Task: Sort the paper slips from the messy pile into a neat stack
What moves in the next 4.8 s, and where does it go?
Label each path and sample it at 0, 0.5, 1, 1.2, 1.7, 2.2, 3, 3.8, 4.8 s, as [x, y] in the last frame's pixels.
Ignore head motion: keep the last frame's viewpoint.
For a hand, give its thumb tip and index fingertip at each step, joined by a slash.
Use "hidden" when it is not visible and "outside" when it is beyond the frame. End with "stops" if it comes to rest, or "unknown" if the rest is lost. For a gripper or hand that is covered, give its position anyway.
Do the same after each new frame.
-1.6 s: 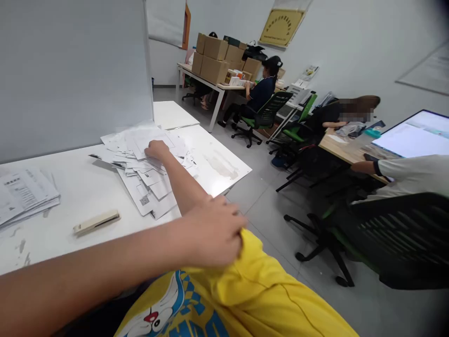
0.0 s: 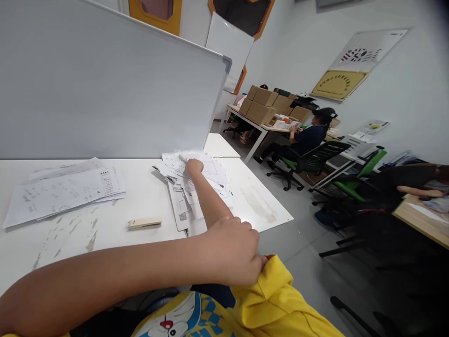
paper slips with rectangular border: hidden [191, 156] [189, 156] [188, 155] [188, 198] [191, 225] [178, 236] [195, 235] [192, 238]
left hand: [263, 256]/[250, 255] [287, 284]/[275, 275] [289, 272]/[264, 266] [288, 270]/[260, 261] [162, 220]/[166, 213] [176, 236]/[171, 226] [163, 243]/[155, 237] [154, 233]/[153, 220] [148, 241]/[162, 224]
right hand: [190, 170]/[190, 168] [194, 167]/[194, 167] [194, 170]/[192, 169] [194, 171]/[193, 169] [185, 219]/[187, 223] [198, 234]/[195, 216] [209, 225]/[208, 220] [217, 234]/[218, 230] [213, 237]/[214, 234]

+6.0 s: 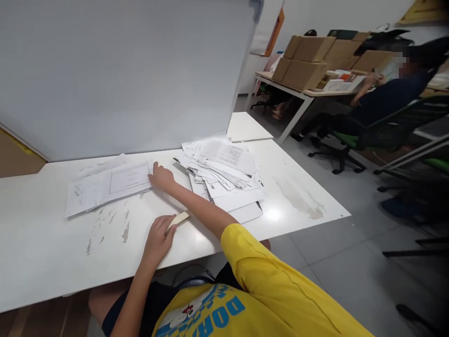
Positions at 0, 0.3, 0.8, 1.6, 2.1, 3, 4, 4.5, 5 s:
paper slips with rows of text: hidden [218, 150] [232, 154] [223, 220] [232, 230] [230, 233] [229, 228] [224, 230] [224, 230]
left hand: [173, 225]/[176, 217] [173, 224]/[174, 215] [171, 223]/[167, 210] [183, 218]/[212, 212] [212, 236]/[214, 230] [198, 238]/[191, 220] [186, 232]/[182, 214] [181, 233]/[188, 215] [178, 235]/[188, 215]
right hand: [153, 175]/[156, 169] [212, 158]/[220, 150] [220, 159]/[230, 153] [226, 252]/[221, 220] [252, 224]/[264, 205] [254, 229]/[248, 220] [254, 224]/[249, 216] [248, 225]/[242, 217] [247, 222]/[241, 218]

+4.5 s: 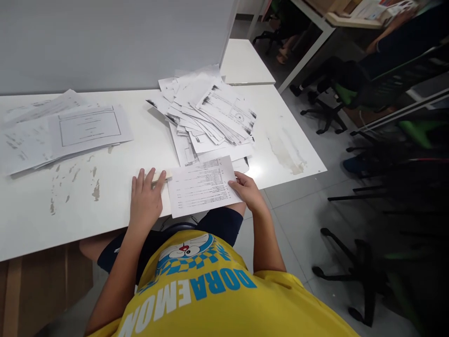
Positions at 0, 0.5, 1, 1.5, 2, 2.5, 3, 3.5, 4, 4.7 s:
cream stapler: [160, 178] [160, 178] [126, 195] stops
paper slips with rows of text: [203, 186] [203, 187] [194, 187] [181, 180] [72, 135] [64, 127] [66, 132] stops
paper slips with round stamp and black smudges: [229, 110] [229, 110] [229, 110] [229, 110] [217, 111] [225, 95] [174, 154] [176, 157] [171, 158] [159, 156]
left hand: [157, 192]/[165, 173] [154, 193]/[165, 173] [152, 203]/[157, 183] [138, 193]/[125, 176] [51, 147]/[36, 136] [73, 142]/[69, 128] [147, 147]/[156, 146] [140, 147]/[147, 149] [142, 148]/[138, 143] [124, 150]/[126, 157]
right hand: [228, 181]/[223, 174] [228, 178]/[222, 174] [229, 173]/[222, 166] [214, 168]/[206, 159] [219, 125]/[227, 116] [235, 122]/[230, 124] [200, 170]/[187, 151] [203, 174]/[192, 157] [198, 174]/[186, 157] [189, 169]/[184, 151]

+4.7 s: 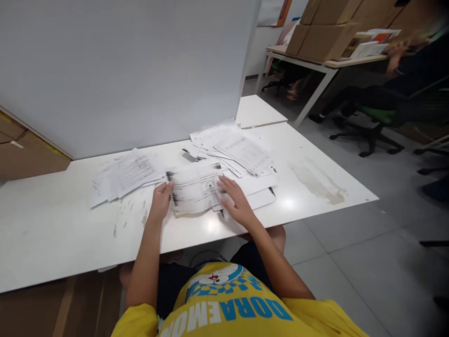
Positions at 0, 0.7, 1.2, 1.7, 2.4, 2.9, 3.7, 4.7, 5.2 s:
cream stapler: [183, 212] [183, 212] [183, 212] [183, 212] [183, 212] [195, 209] [196, 206] [187, 208] [187, 208]
paper slips with round stamp and black smudges: [196, 187] [199, 188] [191, 187] [205, 219] [224, 213] [244, 215] [237, 218] [233, 214] [124, 172]
left hand: [173, 184]/[172, 189] [163, 185]/[167, 191] [171, 186]/[169, 183] [177, 222]/[178, 215] [184, 235]/[179, 222] [200, 223]/[197, 206] [200, 221]/[198, 204] [187, 244]/[178, 219] [118, 176]/[107, 170]
right hand: [221, 197]/[215, 183] [231, 181]/[235, 169] [256, 156]/[274, 145] [222, 207]/[223, 191] [246, 211]/[245, 204] [263, 213]/[261, 206] [258, 213]/[254, 206] [264, 211]/[258, 198] [249, 191]/[249, 180]

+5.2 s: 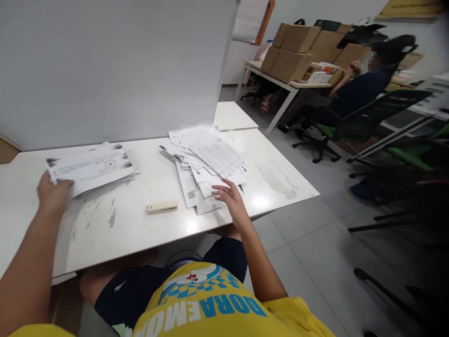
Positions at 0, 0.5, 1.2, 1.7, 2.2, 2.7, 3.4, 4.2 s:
paper slips with printed table: [217, 154] [220, 152] [225, 149] [224, 149] [212, 146] [210, 211] [217, 200] [213, 196]
left hand: [81, 171]/[67, 164] [104, 192]/[85, 178] [101, 196]/[95, 184] [101, 198]/[97, 187] [101, 199]/[104, 190] [196, 202]/[193, 197] [199, 196]/[198, 185] [171, 195]/[162, 176]
right hand: [220, 189]/[221, 179] [219, 166]/[218, 165] [217, 166]/[218, 156] [217, 163]/[220, 154] [226, 160]/[221, 152] [234, 217]/[223, 219] [236, 205]/[240, 191] [236, 201]/[235, 195]

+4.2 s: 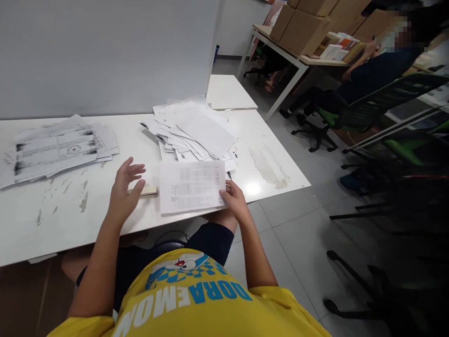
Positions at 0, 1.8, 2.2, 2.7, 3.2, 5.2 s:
paper slips with printed table: [193, 186] [58, 150] [40, 148] [45, 151] [48, 152] [54, 157]
left hand: [145, 184]/[134, 162] [54, 163]/[21, 150] [45, 170]/[18, 159] [57, 166]/[45, 162] [44, 165]/[43, 166] unknown
right hand: [219, 191]/[219, 185] [192, 156]/[194, 145] [203, 149]/[204, 148] [205, 152]/[209, 146] [207, 151]/[209, 147] [210, 153]/[215, 148]

